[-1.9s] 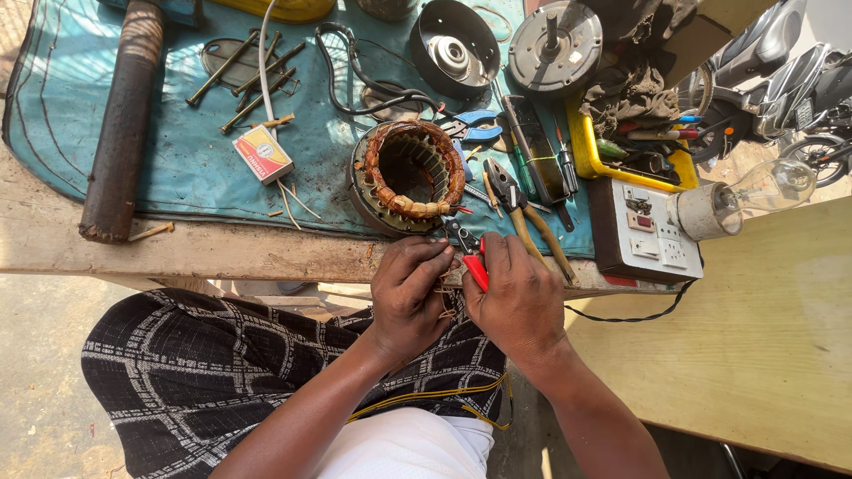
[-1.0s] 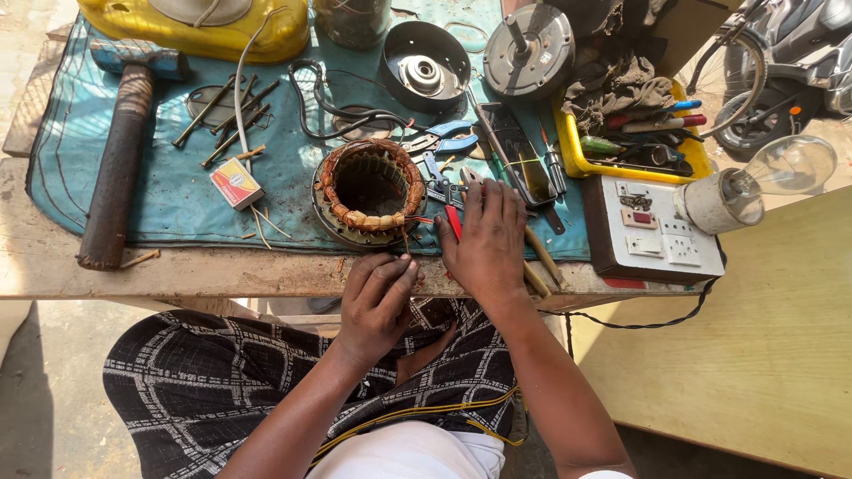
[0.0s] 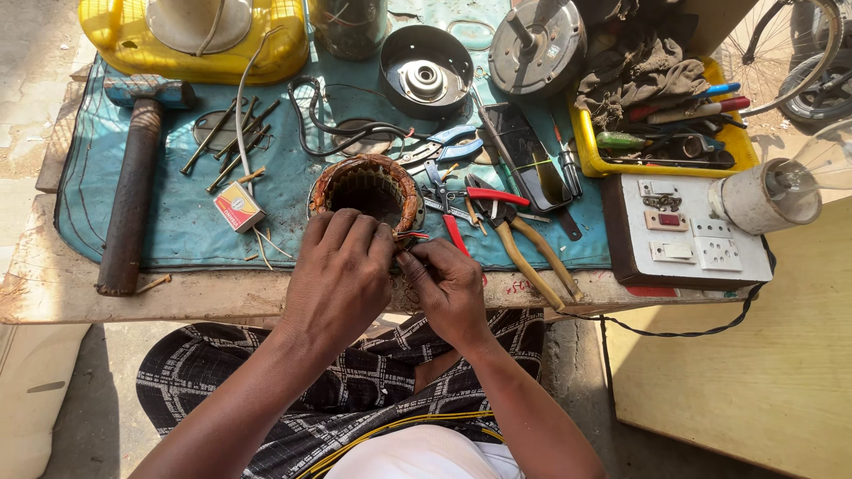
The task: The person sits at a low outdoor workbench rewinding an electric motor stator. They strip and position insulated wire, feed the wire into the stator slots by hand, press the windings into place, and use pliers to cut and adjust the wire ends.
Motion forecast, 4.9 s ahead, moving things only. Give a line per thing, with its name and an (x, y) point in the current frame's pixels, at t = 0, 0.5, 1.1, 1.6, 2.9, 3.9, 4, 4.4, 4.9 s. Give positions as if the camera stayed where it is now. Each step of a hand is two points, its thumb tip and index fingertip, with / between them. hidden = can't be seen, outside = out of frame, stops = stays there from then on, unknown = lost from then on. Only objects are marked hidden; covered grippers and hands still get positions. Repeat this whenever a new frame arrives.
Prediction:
copper-wound motor stator: (365, 202) (372, 206) (374, 209) (373, 208) (376, 211) (388, 210) (385, 209) (383, 213) (391, 213)
left hand: (373, 261)/(381, 226) (374, 220)/(381, 213) (369, 227)/(375, 213) (372, 222)/(385, 208) (389, 272)/(374, 218) (410, 279)/(384, 239) (422, 274)/(392, 236) (382, 290)/(348, 232) (390, 287)/(376, 242)
right hand: (405, 257)/(406, 258) (401, 251)/(403, 244) (408, 247)/(411, 247) (402, 246)/(409, 241) (441, 245)/(442, 238) (431, 247)/(416, 228) (433, 241)/(417, 220) (414, 274)/(429, 260) (409, 261)/(420, 260)

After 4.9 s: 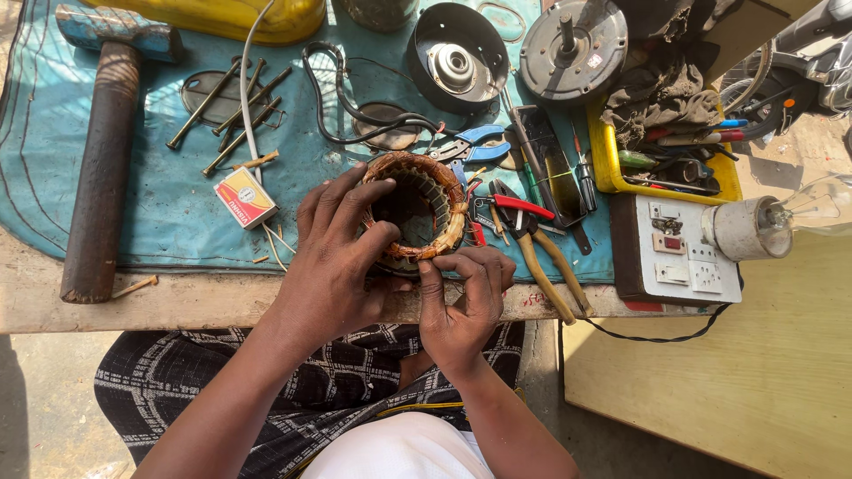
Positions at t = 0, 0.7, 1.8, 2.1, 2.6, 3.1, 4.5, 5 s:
copper-wound motor stator: (410, 210) (398, 217) (394, 218) (393, 216) (389, 213) (390, 215) (399, 211) (399, 212)
black-handled screwdriver: (584, 178) (584, 178) (584, 178) (584, 178) (584, 178) (582, 178) (453, 255) (497, 266)
left hand: (398, 287)/(391, 241) (402, 287)/(397, 257) (416, 284)/(397, 253) (416, 285)/(394, 249) (410, 282)/(391, 237) (411, 281)/(391, 236) (420, 278)/(392, 219) (415, 277)/(391, 218)
right hand: (423, 262)/(438, 264) (428, 270)/(446, 261) (443, 264)/(443, 271) (587, 249)/(595, 246) (638, 225)/(647, 225) (584, 199)/(590, 187) (509, 318)/(505, 309) (534, 317)/(539, 291)

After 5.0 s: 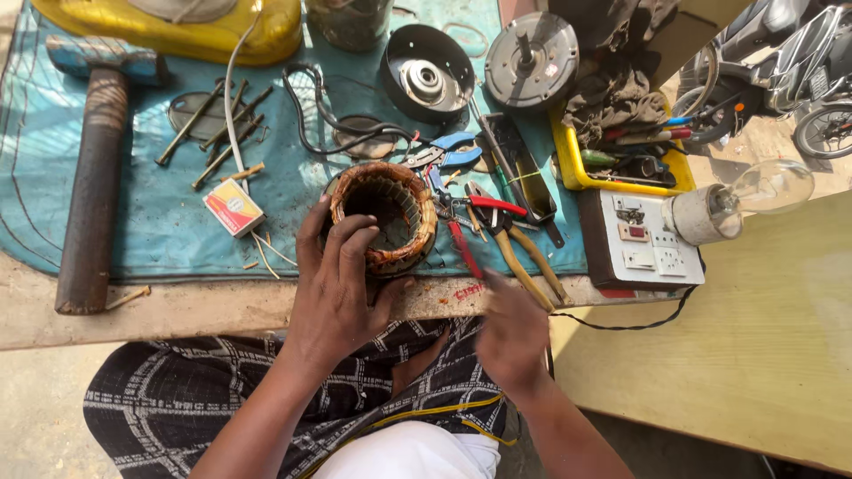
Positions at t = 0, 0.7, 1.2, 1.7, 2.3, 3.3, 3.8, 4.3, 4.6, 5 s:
black-handled screwdriver: (477, 263) (566, 298) (459, 248) (453, 241) (448, 249) (448, 144) stops
left hand: (400, 280)/(374, 223) (402, 284)/(370, 227) (403, 276)/(357, 225) (404, 275)/(356, 228) (403, 274)/(355, 226) (370, 271)/(375, 260) (371, 272)/(375, 264) (399, 264)/(392, 236) (389, 232)/(392, 209) (397, 204)/(400, 192)
right hand: (515, 310)/(517, 285) (521, 312)/(518, 293) (505, 291)/(506, 274) (496, 287)/(497, 269) (505, 296)/(503, 283) (427, 234)/(428, 223) (434, 209)/(426, 182) (425, 188)/(417, 171) (427, 185)/(419, 170) (429, 187)/(424, 178)

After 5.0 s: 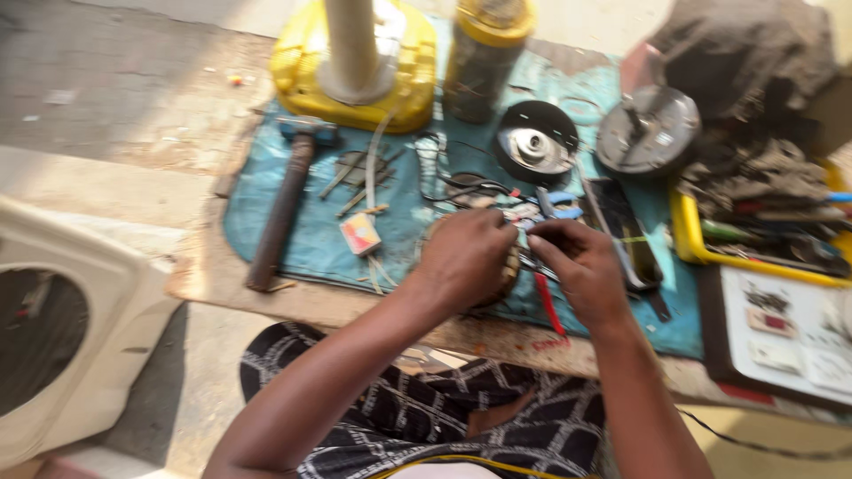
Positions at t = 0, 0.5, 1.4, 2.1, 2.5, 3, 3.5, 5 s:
left hand: (499, 254)/(504, 243) (508, 247)/(493, 228) (498, 248)/(504, 231) (506, 244)/(504, 233) (505, 247)/(506, 235) stops
right hand: (534, 243)/(530, 234) (525, 240)/(522, 227) (532, 227)/(529, 215) (519, 248)/(522, 230) (521, 235)/(529, 209) (527, 233)/(540, 206) (533, 241)/(560, 224) (534, 249)/(531, 246)

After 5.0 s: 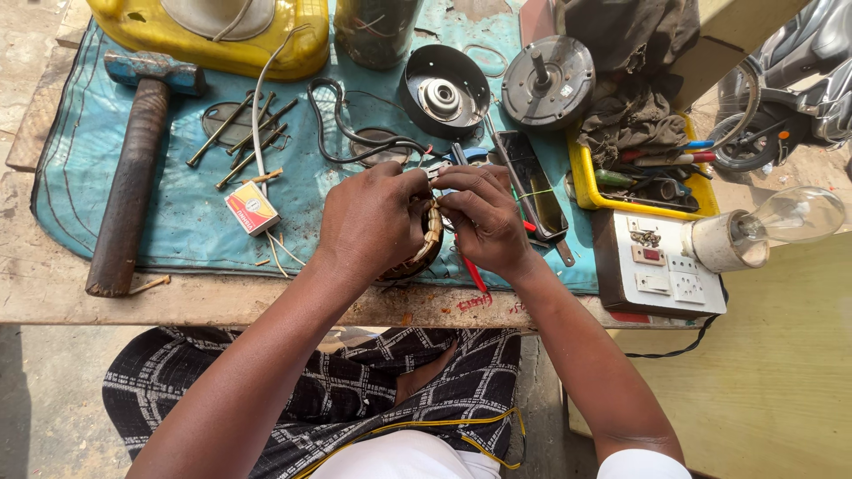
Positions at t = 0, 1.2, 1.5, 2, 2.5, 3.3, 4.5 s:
left hand: (421, 204)/(420, 192) (406, 225)/(413, 209) (402, 229)/(409, 212) (404, 227)/(411, 211) (407, 227)/(412, 208) (407, 221)/(412, 207) (425, 217)/(421, 207)
right hand: (444, 208)/(442, 204) (434, 227)/(425, 218) (423, 232)/(417, 220) (429, 219)/(431, 195) (441, 217)/(425, 202) (426, 241)/(412, 213) (453, 225)/(452, 214)

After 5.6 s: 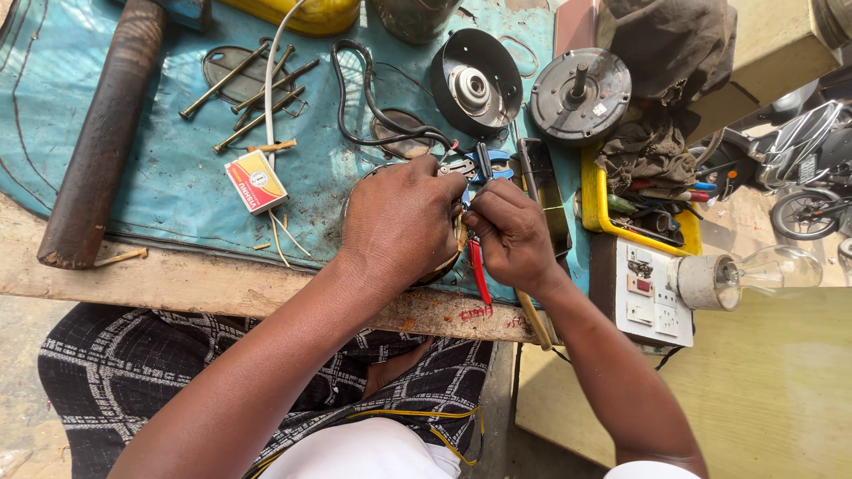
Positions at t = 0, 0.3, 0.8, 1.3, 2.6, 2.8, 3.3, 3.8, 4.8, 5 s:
copper-wound motor stator: (418, 232) (417, 231) (409, 228) (405, 236) (409, 241) (408, 241) (422, 220) (393, 203) (376, 200) (376, 200)
left hand: (448, 217)/(448, 199) (450, 205)/(460, 186) (450, 220)/(476, 199) (443, 238)/(449, 213) (442, 247)/(461, 215) (441, 246)/(454, 215) (461, 278)/(426, 225) (406, 254)/(398, 233) (345, 244)/(375, 227) (348, 249)/(378, 223)
right hand: (467, 215)/(469, 212) (469, 214)/(468, 203) (473, 215)/(462, 203) (466, 225)/(468, 220) (467, 235)/(472, 230) (467, 233)/(472, 231) (468, 229)/(464, 211) (455, 223)/(445, 212) (431, 234)/(408, 229) (424, 231)/(409, 230)

